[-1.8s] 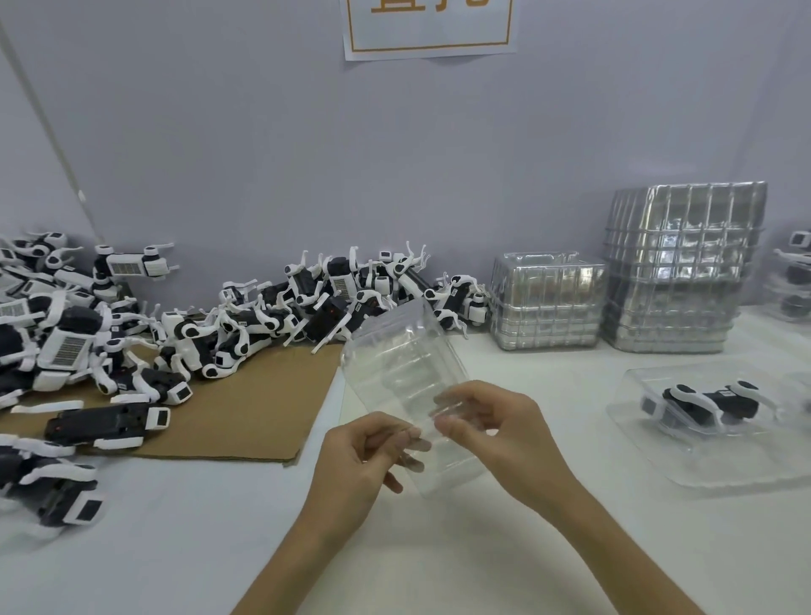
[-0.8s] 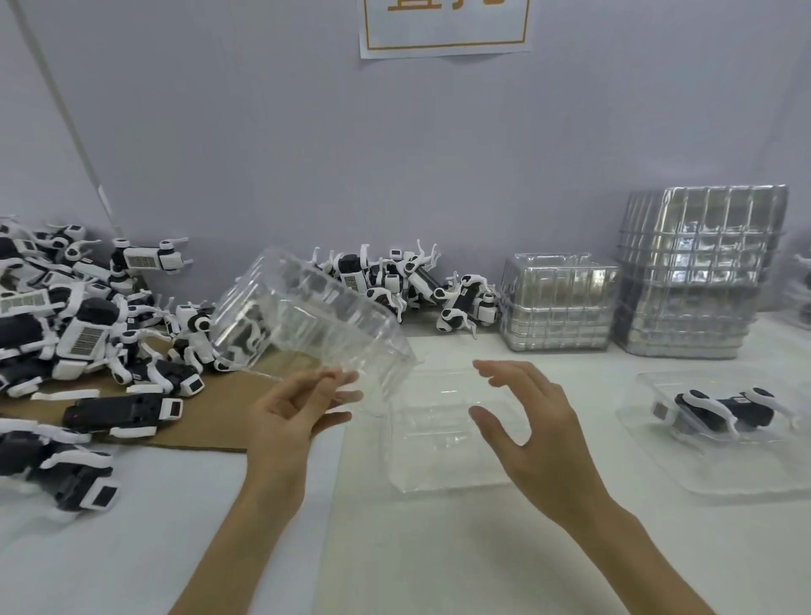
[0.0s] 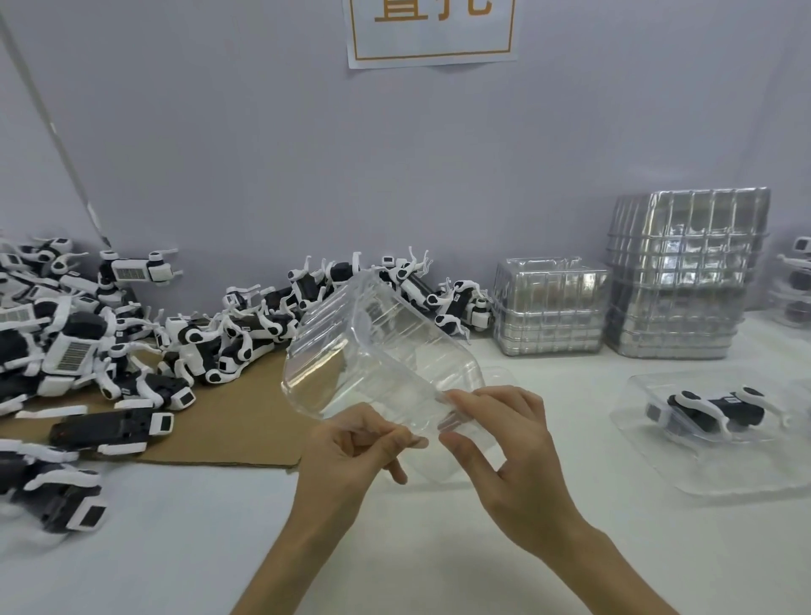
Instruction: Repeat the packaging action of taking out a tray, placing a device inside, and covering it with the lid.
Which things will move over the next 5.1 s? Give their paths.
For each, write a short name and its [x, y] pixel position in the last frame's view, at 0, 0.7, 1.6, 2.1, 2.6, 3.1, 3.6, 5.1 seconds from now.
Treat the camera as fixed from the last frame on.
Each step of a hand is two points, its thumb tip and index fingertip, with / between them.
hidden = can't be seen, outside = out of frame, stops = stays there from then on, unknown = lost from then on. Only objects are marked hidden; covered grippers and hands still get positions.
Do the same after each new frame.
clear plastic tray: [446, 437] [446, 437] [446, 437] [446, 437] [446, 437] [446, 437] [444, 425] [466, 463]
clear plastic tray: [380, 361] [534, 231] [543, 285] [549, 283] stops
black and white robot dog toy: [457, 306] [457, 306] [457, 306] [457, 306] [446, 310] [465, 305] [550, 330] [472, 414]
left hand: [408, 423]/[400, 441] [416, 459]/[424, 423] [403, 403]/[435, 406] [414, 455]/[432, 437] [421, 480]/[427, 462] [406, 451]/[425, 431] [420, 462]/[414, 422] [419, 461]/[415, 420]
right hand: [446, 428]/[445, 390] [579, 261]/[570, 226] [510, 249]/[522, 248] [498, 250]/[489, 238] [469, 309]/[451, 286] [475, 315]/[475, 284] [559, 348]/[562, 341] [487, 417]/[483, 386]

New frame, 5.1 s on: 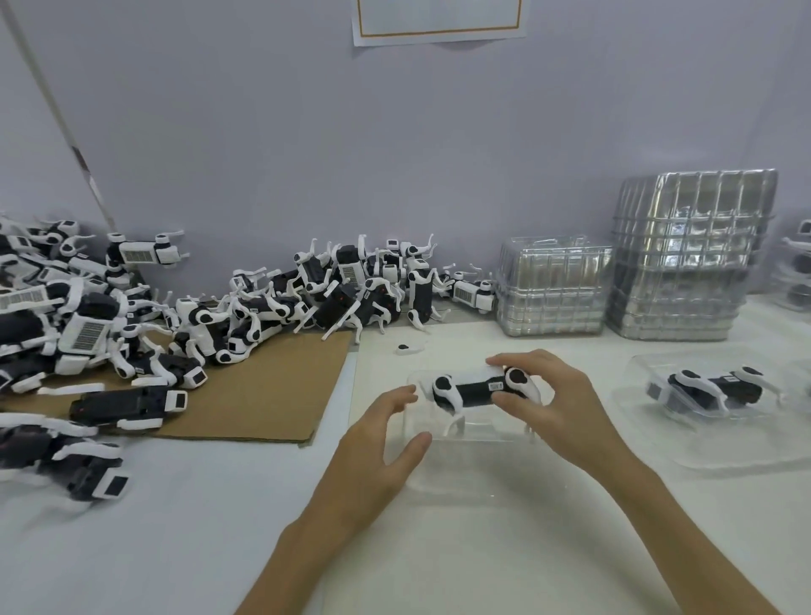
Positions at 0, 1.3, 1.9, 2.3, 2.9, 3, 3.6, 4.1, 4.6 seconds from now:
clear plastic tray: [471, 437] [434, 382] [433, 386] [437, 395] [431, 395] [432, 396] [440, 397] [403, 394] [429, 400]
black and white robot dog toy: [479, 389] [436, 372] [434, 384] [436, 392] [433, 398] [433, 398] [442, 400] [412, 388] [435, 401]
left hand: [428, 434]/[423, 396] [411, 415]/[374, 376] [418, 429]/[382, 382] [410, 413]/[367, 356] [419, 419]/[374, 371] [416, 413]/[373, 374] [415, 414]/[380, 375] [410, 399]/[351, 371] [446, 428]/[380, 389]
right hand: [493, 393]/[489, 363] [489, 388]/[501, 325] [475, 398]/[496, 333] [483, 400]/[491, 345] [474, 408]/[495, 354] [471, 405]/[494, 355] [484, 399]/[497, 345] [485, 391]/[488, 371] [428, 437]/[441, 428]

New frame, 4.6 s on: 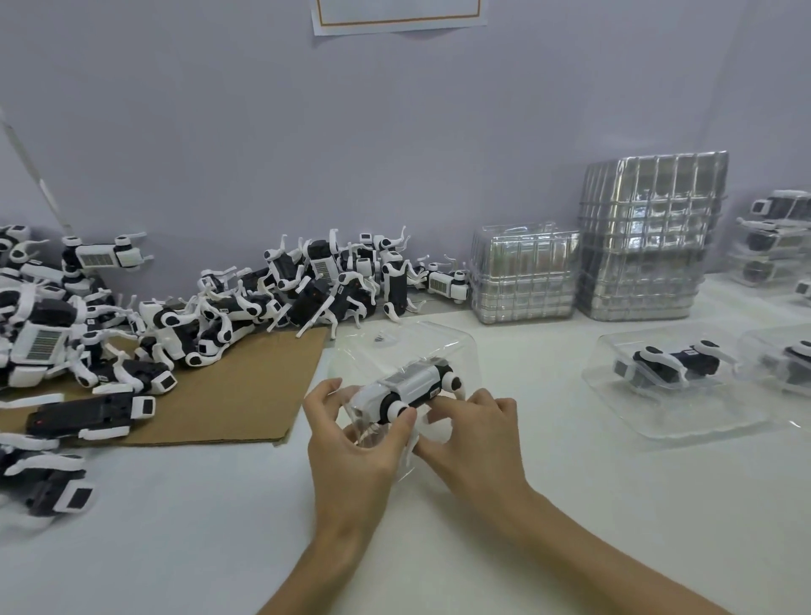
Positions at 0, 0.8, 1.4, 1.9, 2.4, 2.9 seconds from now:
clear plastic tray: [405, 391] [411, 387] [391, 383] [480, 412] [587, 388] [648, 367]
black and white robot dog toy: [408, 389] [420, 387] [394, 382] [484, 403] [600, 381] [664, 358]
left hand: [419, 415]/[352, 381] [426, 415]/[346, 379] [334, 376]/[290, 361] [359, 398]/[371, 392] [359, 403]/[364, 394] [359, 404]/[364, 394]
right hand: [402, 426]/[416, 416] [414, 418]/[425, 414] [416, 429]/[404, 411] [384, 450]/[365, 404] [540, 426]/[513, 399] [608, 395]/[584, 370]

